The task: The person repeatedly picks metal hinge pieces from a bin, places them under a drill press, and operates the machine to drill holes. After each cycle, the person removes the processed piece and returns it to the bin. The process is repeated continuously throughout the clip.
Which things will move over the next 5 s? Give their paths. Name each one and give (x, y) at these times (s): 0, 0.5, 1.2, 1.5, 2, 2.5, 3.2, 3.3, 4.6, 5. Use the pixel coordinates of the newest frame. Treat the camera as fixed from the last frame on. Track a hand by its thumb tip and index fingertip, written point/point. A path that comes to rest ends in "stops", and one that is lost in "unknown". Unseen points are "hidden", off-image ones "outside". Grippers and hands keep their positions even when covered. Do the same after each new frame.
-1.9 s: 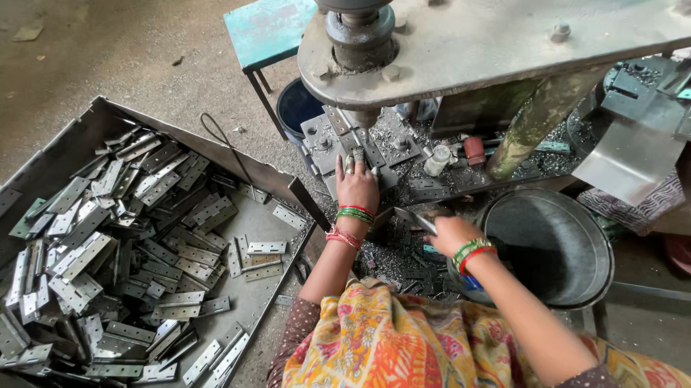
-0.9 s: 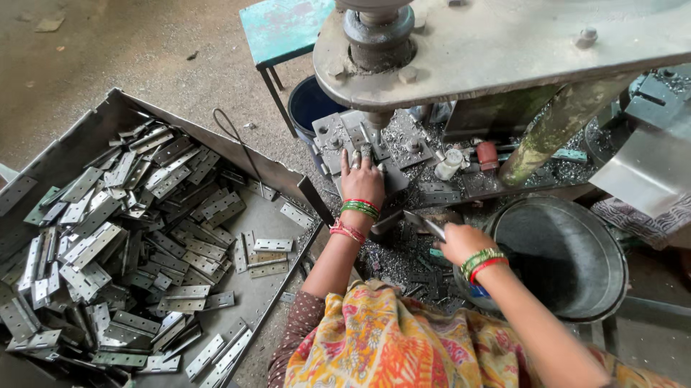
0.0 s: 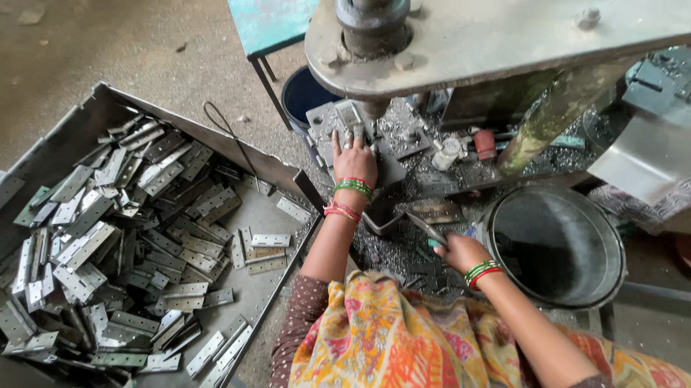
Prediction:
metal press lever handle: (429, 231) (444, 214) (438, 217) (438, 217) (432, 215) (428, 218) (428, 221) (429, 229) (443, 214) (446, 217)
steel hinge: (352, 119) (402, 174) (375, 167) (370, 165) (372, 150) (368, 143) (360, 124) stops
steel hinge: (271, 240) (271, 240) (271, 240) (271, 240) (271, 240) (271, 240) (271, 240) (271, 240) (269, 221) (272, 219)
left hand: (371, 149)/(367, 152) (406, 201)/(401, 196) (381, 168)/(374, 158) (373, 187)/(355, 166) (390, 170)/(372, 160) (385, 164)/(371, 161) (371, 149)/(364, 147) (371, 152)/(364, 150) (272, 229)/(281, 213) (263, 234)/(283, 211)
right hand: (433, 247)/(450, 242) (449, 192)/(462, 186) (453, 192)/(466, 185) (453, 193)/(465, 187) (437, 206)/(454, 200) (434, 235)/(447, 226) (435, 239)/(449, 234) (435, 246)/(449, 241) (444, 233)/(468, 229) (444, 234)/(469, 230)

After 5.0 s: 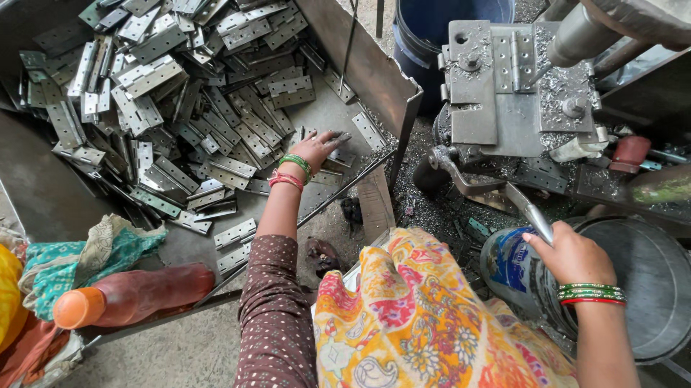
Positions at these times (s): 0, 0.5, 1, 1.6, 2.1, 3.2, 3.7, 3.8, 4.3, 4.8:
metal press lever handle: (536, 219) (535, 217) (534, 216) (529, 215) (522, 216) (515, 210) (519, 209) (516, 217) (515, 215) (532, 212)
steel hinge: (514, 61) (514, 61) (514, 61) (514, 61) (514, 61) (511, 56) (512, 37) (507, 31) hidden hidden
steel hinge: (333, 145) (331, 149) (332, 145) (328, 156) (502, 145) (498, 101) (500, 83) (499, 73) (498, 64) (506, 102)
left hand: (314, 158)/(345, 140) (315, 160)/(337, 147) (318, 156)/(341, 144) (323, 163)/(324, 149) (502, 175)/(508, 163) (505, 135)/(491, 133) (504, 118)/(488, 118) (497, 115)/(484, 114) (499, 114)/(484, 114) (504, 156)/(500, 143)
right hand: (527, 236)/(556, 243) (527, 236)/(557, 243) (526, 235)/(556, 243) (526, 233)/(552, 240) (520, 236)/(542, 237) (516, 239)/(531, 240) (517, 237)/(533, 239) (511, 242)/(528, 247) (509, 243)/(528, 244) (546, 214)/(559, 218)

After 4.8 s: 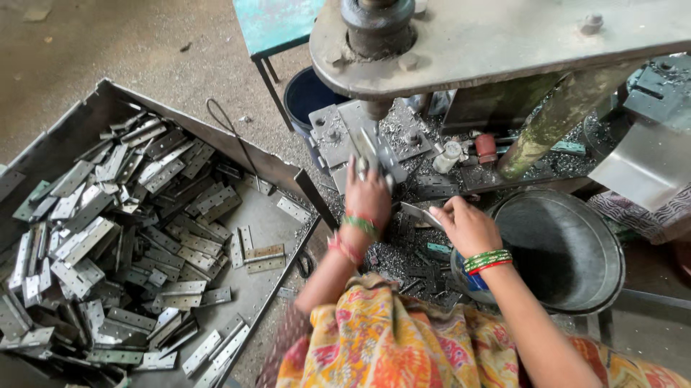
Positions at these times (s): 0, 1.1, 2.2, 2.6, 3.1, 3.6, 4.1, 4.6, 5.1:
metal press lever handle: (428, 218) (430, 220) (427, 230) (427, 226) (433, 231) (445, 224) stops
steel hinge: (370, 148) (375, 158) (366, 143) (358, 124) stops
brownish steel hinge: (265, 259) (265, 259) (265, 259) (265, 259) (265, 259) (277, 243) (286, 236) (284, 233) (289, 236)
left hand: (384, 185)/(381, 176) (394, 181)/(377, 170) (375, 166)/(369, 166) (374, 162)/(368, 161) (372, 167)/(371, 169) (271, 238)/(249, 239) (271, 225)/(249, 222) (255, 227)/(242, 210) (271, 225)/(267, 214)
right hand: (435, 216)/(450, 215) (438, 209)/(453, 207) (432, 245)/(448, 241) (431, 250)/(449, 248) (439, 252)/(457, 253) (445, 241)/(469, 240) stops

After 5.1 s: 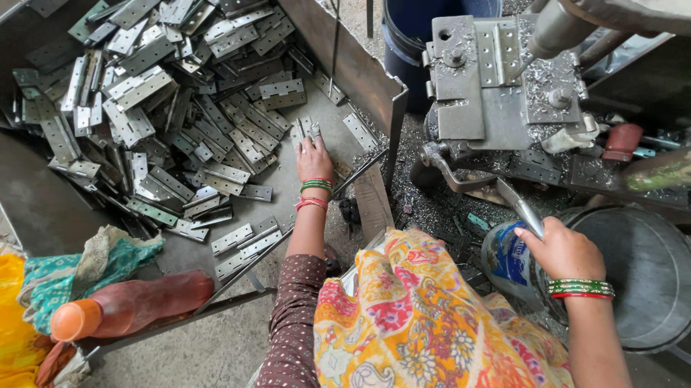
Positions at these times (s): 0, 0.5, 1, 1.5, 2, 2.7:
metal press lever handle: (525, 211) (525, 210) (515, 211) (528, 212) (506, 224) (520, 208)
steel hinge: (498, 55) (498, 55) (498, 55) (498, 65) (490, 55) (486, 37)
brownish steel hinge: (336, 165) (328, 167) (464, 106) (542, 125) (524, 110) (523, 86)
left hand: (318, 146)/(316, 132) (321, 159)/(323, 146) (418, 120)/(425, 92) (517, 155)/(500, 128) (495, 151)/(484, 137) (493, 123)/(482, 118)
right hand: (519, 231)/(546, 238) (519, 230)/(546, 237) (514, 233)/(537, 236) (525, 235)/(542, 234) (506, 250)/(522, 256) (517, 239)/(535, 238)

